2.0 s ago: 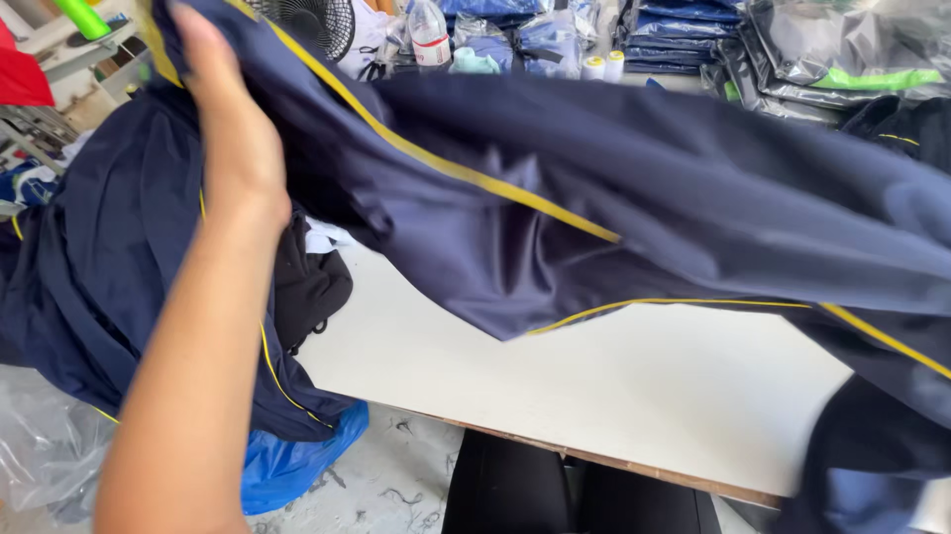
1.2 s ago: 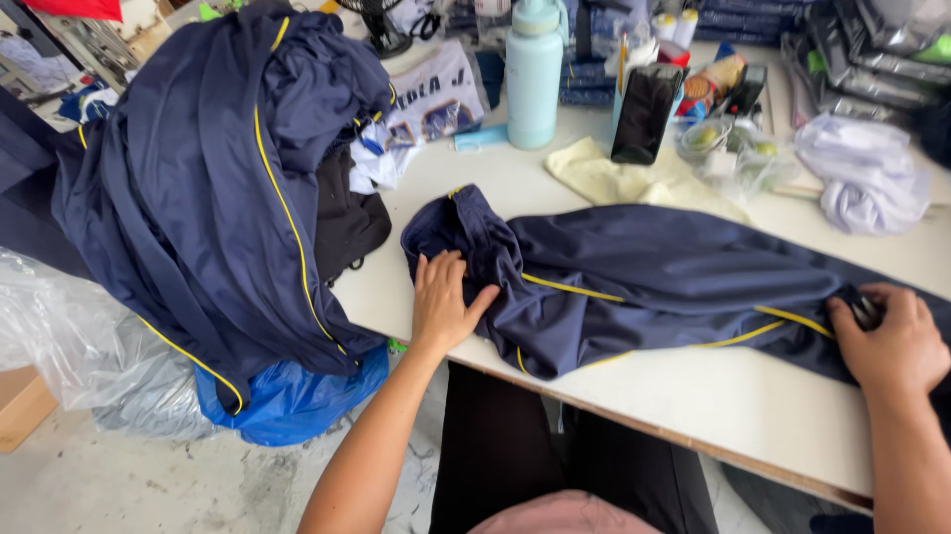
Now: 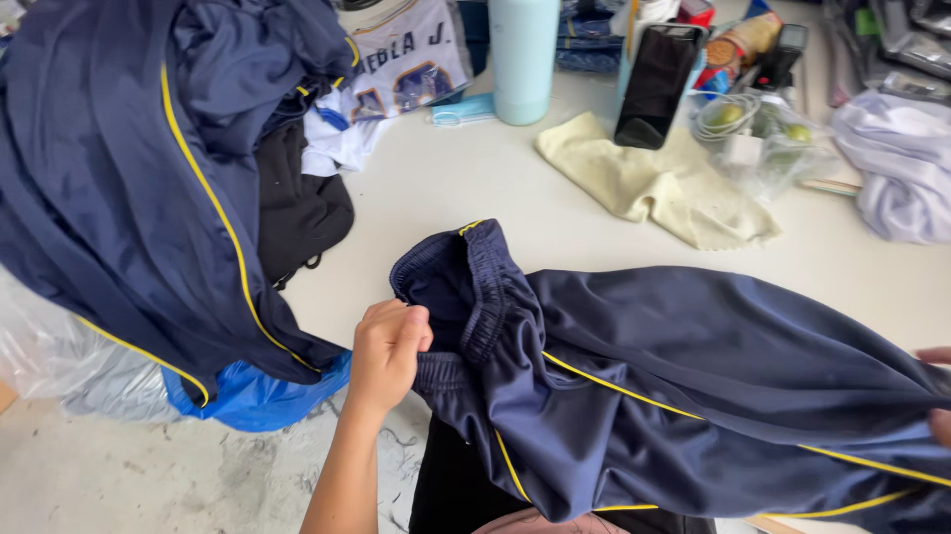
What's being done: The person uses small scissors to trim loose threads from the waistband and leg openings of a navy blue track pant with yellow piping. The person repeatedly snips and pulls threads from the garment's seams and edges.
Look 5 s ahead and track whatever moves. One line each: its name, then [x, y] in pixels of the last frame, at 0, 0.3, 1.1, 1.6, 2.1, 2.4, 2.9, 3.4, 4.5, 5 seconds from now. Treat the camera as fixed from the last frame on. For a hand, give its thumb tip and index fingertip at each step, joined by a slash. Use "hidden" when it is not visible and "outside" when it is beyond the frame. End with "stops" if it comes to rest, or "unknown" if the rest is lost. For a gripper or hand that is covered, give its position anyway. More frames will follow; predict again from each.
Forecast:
navy track pants with yellow piping: [654, 393] [608, 377] [679, 334] [655, 296] [655, 312] [655, 312] [676, 316] [658, 306] [671, 313] [684, 305]
small red-handled thread scissors: [745, 362] [679, 357] [731, 248] [713, 230] [602, 234] [594, 238] [552, 323] [554, 330] [554, 333] [556, 325]
left hand: [413, 303]/[412, 341] [443, 264]/[442, 306] [536, 268]/[560, 259] [559, 268]/[577, 247] [571, 254]/[575, 240] [556, 230]/[543, 227] [642, 236]/[638, 236] [568, 359]/[566, 363] [649, 182]/[666, 207] [630, 137]/[663, 169]

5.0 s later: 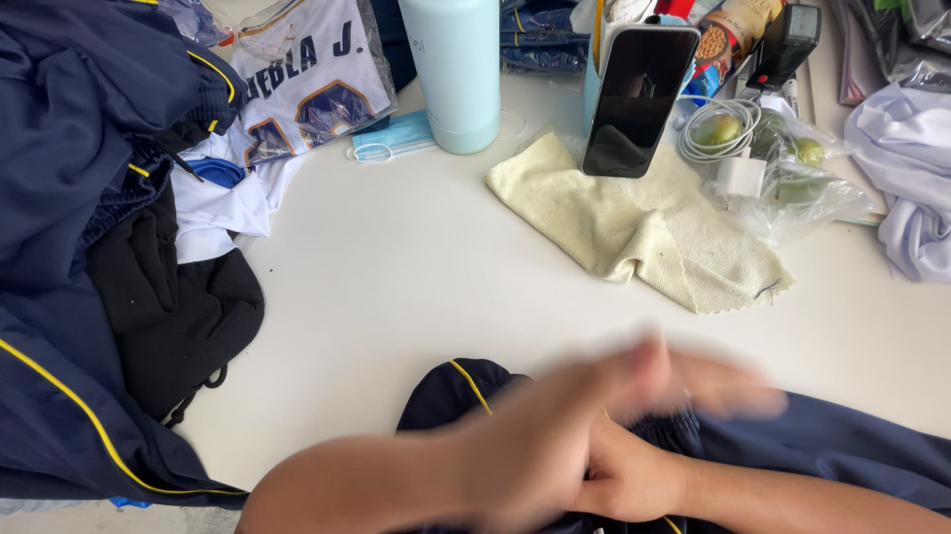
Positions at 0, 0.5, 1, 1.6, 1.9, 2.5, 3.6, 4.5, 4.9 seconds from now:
navy track pants with yellow piping: [713, 442] [666, 426] [716, 440] [672, 435] [668, 437] [663, 419] [663, 423] [654, 414] [644, 393]
small red-handled thread scissors: [545, 466] [547, 459] [570, 380] [595, 298] [586, 302] [580, 312] [571, 312] [566, 292] [559, 299]
left hand: [637, 300]/[689, 321] [642, 484]/[625, 483] [637, 506]/[603, 486] [482, 408]/[470, 398] [540, 309]/[552, 286] [535, 284]/[528, 280] [179, 487]/[161, 429] [508, 294]/[502, 291] [489, 276]/[488, 276]
right hand: [537, 496]/[522, 466] [541, 490]/[523, 457] [554, 471]/[535, 451] [599, 317]/[586, 287] [595, 313]/[575, 293] [584, 326]/[572, 305] [574, 333]/[566, 305] [559, 311]/[553, 283] [557, 320]/[554, 294]

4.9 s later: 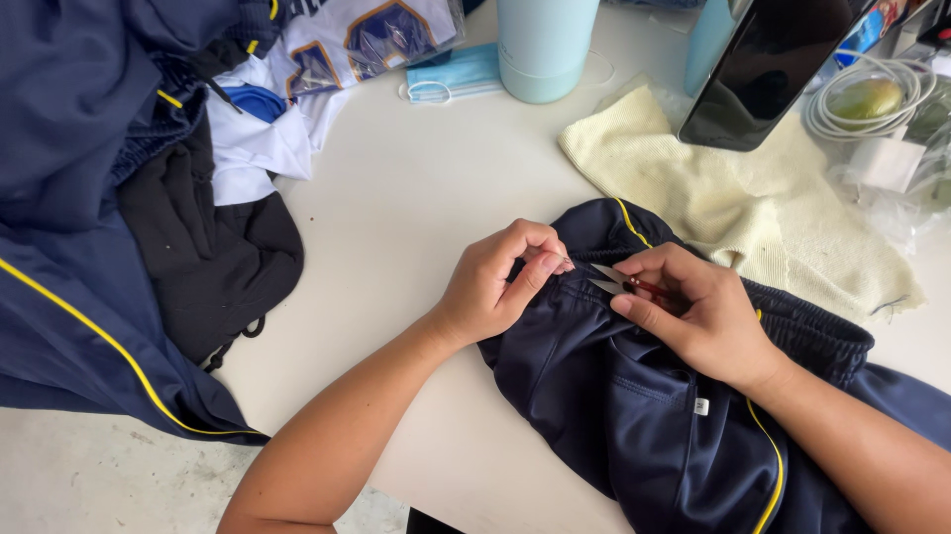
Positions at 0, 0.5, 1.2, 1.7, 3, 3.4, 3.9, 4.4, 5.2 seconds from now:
navy track pants with yellow piping: [721, 415] [716, 432] [683, 425] [691, 422] [685, 411] [682, 411] [693, 416] [686, 413] [688, 405]
small red-handled thread scissors: [627, 285] [613, 307] [621, 316] [611, 312] [616, 300] [606, 305] [620, 301] [617, 289] [640, 269]
left hand: [554, 254]/[552, 253] [565, 261]/[559, 251] [551, 254]/[550, 250] [498, 220]/[507, 219] [561, 274]/[550, 268] [569, 274]/[557, 265] [533, 245]/[520, 247] [555, 282]/[547, 274] [487, 202]/[476, 188]
right hand: [622, 309]/[621, 278] [607, 325]/[609, 297] [605, 333]/[612, 307] [596, 328]/[600, 301] [613, 320]/[608, 299] [598, 325]/[601, 302] [609, 316]/[610, 302] [608, 309]/[609, 287] [644, 287]/[637, 267]

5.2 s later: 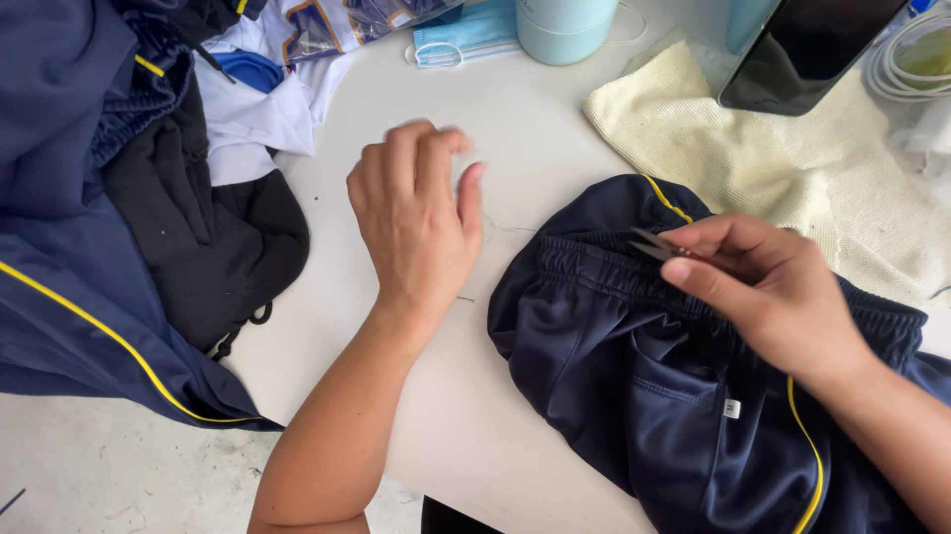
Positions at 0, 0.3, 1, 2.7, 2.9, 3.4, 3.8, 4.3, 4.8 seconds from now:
navy track pants with yellow piping: [721, 400] [738, 396] [766, 428] [794, 452] [789, 452] [554, 346] [575, 367] [530, 319] [542, 312]
small red-handled thread scissors: [672, 251] [754, 218] [805, 357] hidden hidden outside outside [918, 440] [926, 419]
left hand: [503, 177]/[491, 161] [595, 310]/[586, 259] [679, 372]/[685, 353] [660, 446]/[728, 412] [596, 356]/[628, 357] [548, 397]/[593, 374] [539, 333]/[553, 328] outside/[862, 507] [835, 468]/[773, 428]
right hand: [676, 272]/[667, 248] [769, 233]/[742, 219] [781, 392]/[806, 377] outside outside outside outside [879, 457]/[867, 431] [904, 455]/[885, 390]

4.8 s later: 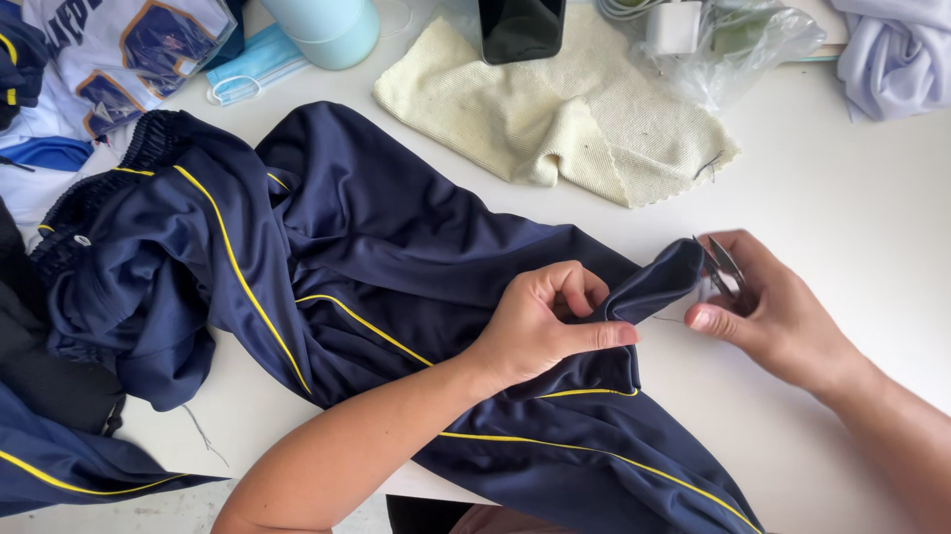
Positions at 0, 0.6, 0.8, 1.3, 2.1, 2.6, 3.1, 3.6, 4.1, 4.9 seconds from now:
navy track pants with yellow piping: [394, 289] [391, 287] [394, 282] [394, 284] [396, 277] [403, 271] [406, 269] [403, 267] [334, 278] [336, 256]
small red-handled thread scissors: [724, 271] [745, 274] [737, 276] [739, 288] [710, 312] [706, 322] [703, 322] [699, 336] [551, 347] [508, 327]
left hand: [626, 337]/[577, 322] [585, 267]/[573, 253] [624, 340]/[621, 287] [632, 337]/[636, 318] [616, 325]/[628, 324] [618, 341]/[619, 347] [613, 341]/[610, 346] [620, 373]/[611, 355] [487, 388]/[483, 379] [443, 355]/[442, 354]
right hand: [706, 308]/[699, 258] [703, 306]/[679, 294] [705, 300]/[677, 306] [691, 302]/[703, 294] [683, 326]/[711, 291] [686, 332]/[713, 305] [691, 334]/[706, 309] [683, 355]/[690, 318] [550, 371]/[548, 333] [503, 345]/[500, 314]

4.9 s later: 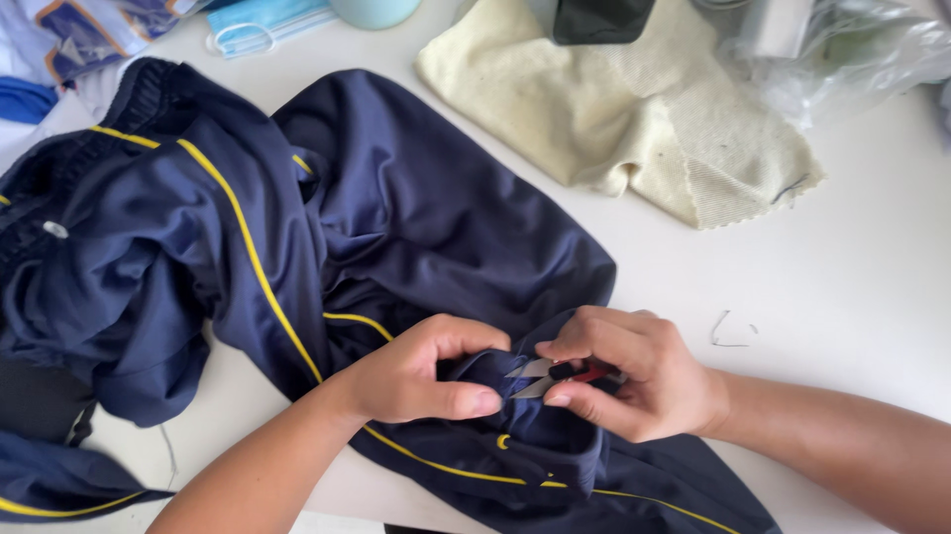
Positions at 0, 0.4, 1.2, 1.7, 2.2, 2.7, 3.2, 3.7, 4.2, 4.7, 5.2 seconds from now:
navy track pants with yellow piping: [364, 274] [382, 269] [341, 289] stops
small red-handled thread scissors: [562, 372] [575, 363] [590, 376] [586, 372] [565, 376] [563, 379] [571, 373] [571, 372] [586, 366] [567, 376] [593, 354]
left hand: [491, 406]/[483, 398] [492, 407]/[481, 396] [506, 439]/[499, 412] [504, 439]/[495, 415] [509, 441]/[495, 420] [511, 441]/[495, 419] [510, 441]/[495, 420] [511, 443]/[496, 420] [494, 412]/[493, 414] [496, 395]/[496, 406] [491, 390]/[498, 398]
right hand: [555, 394]/[553, 356] [570, 381]/[570, 349] [583, 397]/[587, 358] [576, 393]/[575, 354] [561, 400]/[560, 357] [556, 398]/[562, 361] [564, 395]/[564, 354] [564, 387]/[566, 361] [582, 387]/[577, 347] [563, 398]/[559, 360] [596, 370]/[587, 344]

